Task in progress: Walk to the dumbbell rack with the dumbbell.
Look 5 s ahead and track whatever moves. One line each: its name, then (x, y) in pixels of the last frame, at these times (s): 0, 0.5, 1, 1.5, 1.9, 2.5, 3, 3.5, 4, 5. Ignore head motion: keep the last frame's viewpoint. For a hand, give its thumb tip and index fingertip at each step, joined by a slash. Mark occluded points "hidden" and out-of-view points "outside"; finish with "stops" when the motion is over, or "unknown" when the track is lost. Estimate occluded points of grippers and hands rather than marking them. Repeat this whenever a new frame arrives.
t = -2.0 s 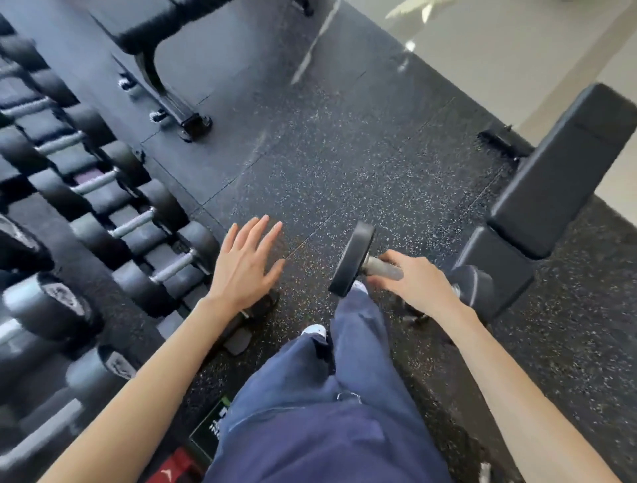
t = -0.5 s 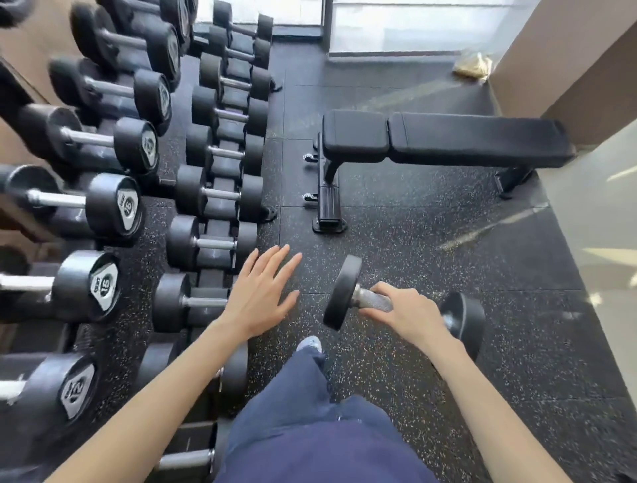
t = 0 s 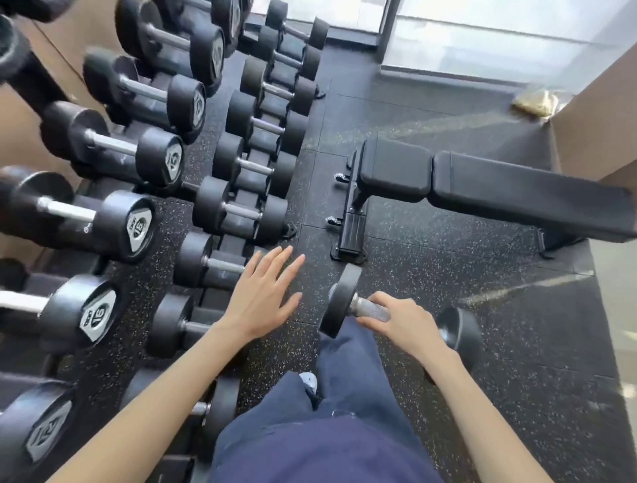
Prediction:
black 2 kg dumbbell: (400, 319) (406, 152) (373, 91) (351, 23) (355, 10) outside outside outside outside outside
left hand: (298, 293)/(297, 259) (322, 152)/(314, 132) (304, 104)/(295, 93) (276, 40)/(271, 30) (281, 25)/(276, 16) outside outside outside outside outside
right hand: (355, 319)/(368, 304) (368, 164)/(375, 157) (341, 102)/(348, 101) (321, 38)/(329, 40) (326, 23)/(335, 26) outside outside outside outside outside

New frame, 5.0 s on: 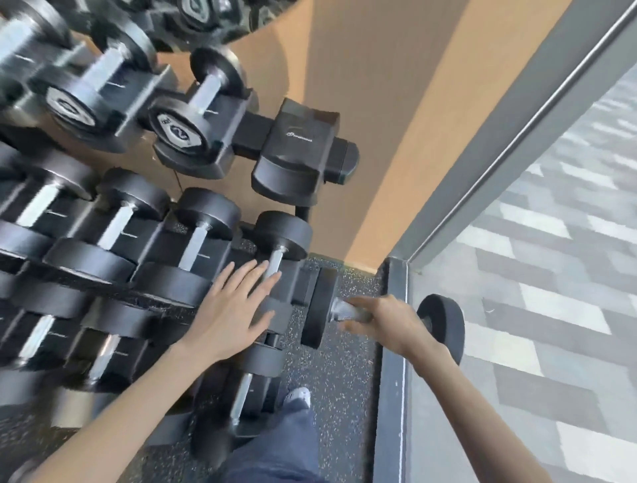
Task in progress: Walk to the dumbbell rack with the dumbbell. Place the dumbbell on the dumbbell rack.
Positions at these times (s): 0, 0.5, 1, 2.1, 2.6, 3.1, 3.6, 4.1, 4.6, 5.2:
black 2 kg dumbbell: (383, 319) (359, 168) (306, 125) (301, 124) stops
left hand: (271, 310)/(272, 276) (277, 225)/(265, 202) (269, 195)/(246, 180) (284, 210)/(274, 199) (273, 301)/(266, 277) (253, 392)/(246, 351) (263, 356)/(260, 315) (218, 244)/(231, 214) (255, 184)/(258, 149) (293, 145)/(292, 134)
right hand: (337, 325)/(341, 295) (324, 187)/(314, 173) (294, 157)/(269, 150) (330, 187)/(326, 152) (339, 326)/(338, 283) (341, 376)/(338, 328) (346, 329)/(347, 281) (281, 240)/(294, 195) (309, 185)/(324, 151) (303, 172)/(311, 163)

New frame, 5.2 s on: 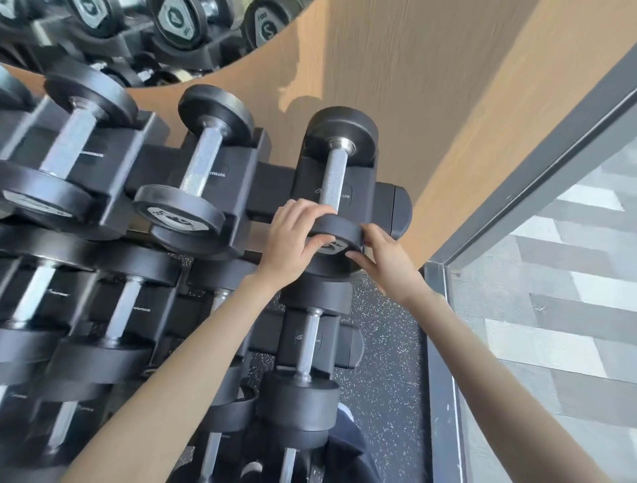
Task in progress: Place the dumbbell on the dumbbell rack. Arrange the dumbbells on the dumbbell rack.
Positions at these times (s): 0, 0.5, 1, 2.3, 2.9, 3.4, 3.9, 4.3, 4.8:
left hand: (334, 228)/(329, 207) (292, 231)/(291, 217) (305, 229)/(301, 215) outside outside/(61, 421) (112, 248)/(112, 200) (157, 217)/(164, 174) (162, 211)/(178, 171) (85, 257)/(90, 219)
right hand: (348, 252)/(356, 236) (333, 238)/(333, 209) (345, 245)/(344, 214) outside outside/(202, 430) (176, 261)/(184, 216) (181, 209)/(191, 181) (206, 221)/(210, 198) (174, 248)/(185, 210)

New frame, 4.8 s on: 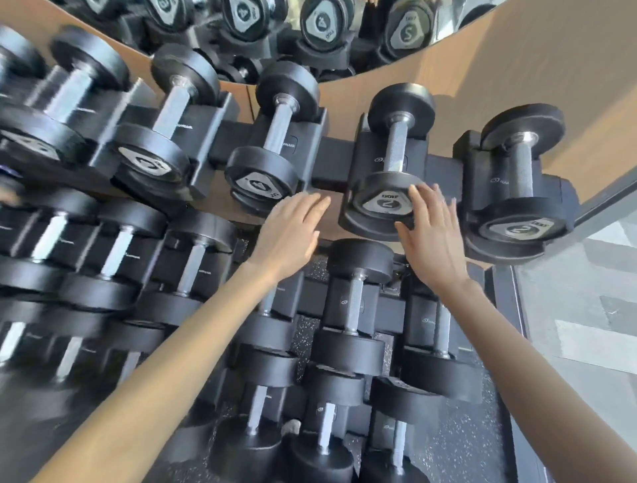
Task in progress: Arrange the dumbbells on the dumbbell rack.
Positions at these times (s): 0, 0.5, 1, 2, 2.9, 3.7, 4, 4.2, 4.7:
left hand: (313, 232)/(322, 199) (243, 282)/(248, 247) (210, 224)/(220, 187) (245, 166)/(243, 150) (277, 176)/(278, 151) (234, 175)/(246, 161) (244, 169)/(250, 149) (251, 160)/(261, 152) (243, 162)/(249, 155)
right hand: (402, 224)/(413, 192) (328, 289)/(338, 259) (287, 245)/(295, 208) (277, 179)/(283, 154) (279, 202)/(293, 180) (254, 178)/(269, 151) (262, 182)/(270, 150) (273, 195)/(283, 168) (280, 183)/(284, 155)

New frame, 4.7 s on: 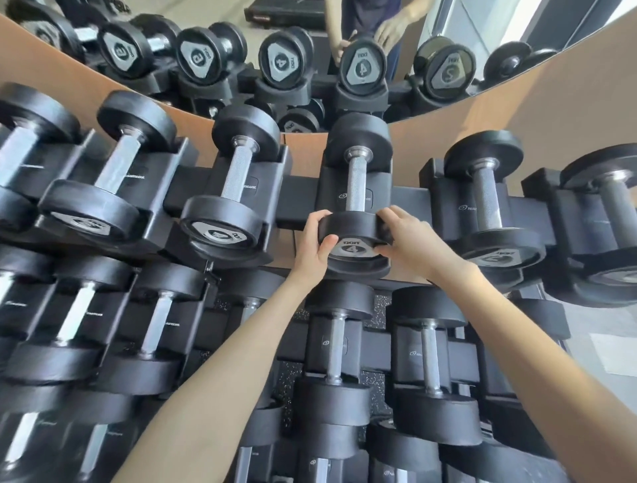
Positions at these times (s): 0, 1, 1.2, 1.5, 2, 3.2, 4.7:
black 4 kg dumbbell: (356, 185) (229, 174) stops
black 4 kg dumbbell: (236, 176) (236, 176) (236, 176) (236, 176) (236, 176) (232, 172) (81, 160)
left hand: (339, 228)/(332, 216) (207, 360)/(208, 316) (154, 375)/(165, 328) (116, 367)/(135, 325) (160, 268)/(169, 227) (203, 223)/(201, 201) (12, 418)/(19, 363)
right hand: (375, 245)/(375, 215) (280, 371)/(283, 320) (236, 393)/(241, 340) (210, 368)/(213, 319) (244, 270)/(251, 227) (223, 238)/(229, 198) (117, 404)/(114, 351)

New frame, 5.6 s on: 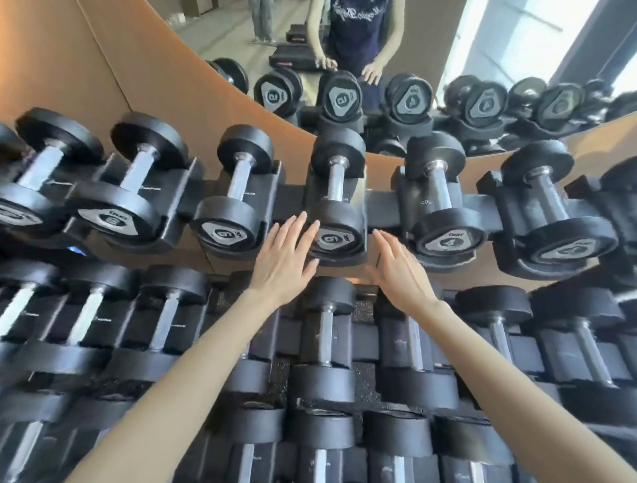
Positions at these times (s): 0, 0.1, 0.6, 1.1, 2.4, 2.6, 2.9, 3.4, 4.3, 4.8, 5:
black 6 kg dumbbell: (237, 184) (237, 184) (237, 184) (237, 184) (237, 184) (237, 184) (237, 184) (226, 180) (213, 177) stops
left hand: (313, 260)/(311, 224) (320, 244)/(318, 209) (346, 227)/(341, 200) (312, 229)/(309, 207) (198, 319)/(191, 280) (203, 285)/(196, 246) (219, 228)/(218, 193) (211, 214)/(209, 195) (207, 225)/(209, 205) (153, 257)/(146, 219) (99, 315)/(95, 274)
right hand: (369, 267)/(377, 229) (365, 259)/(375, 222) (349, 250)/(361, 225) (350, 235)/(347, 205) (281, 321)/(285, 278) (264, 287)/(271, 247) (242, 252)/(262, 216) (236, 235)/(245, 205) (232, 221)/(216, 186) (208, 263)/(217, 219) (179, 320)/(188, 276)

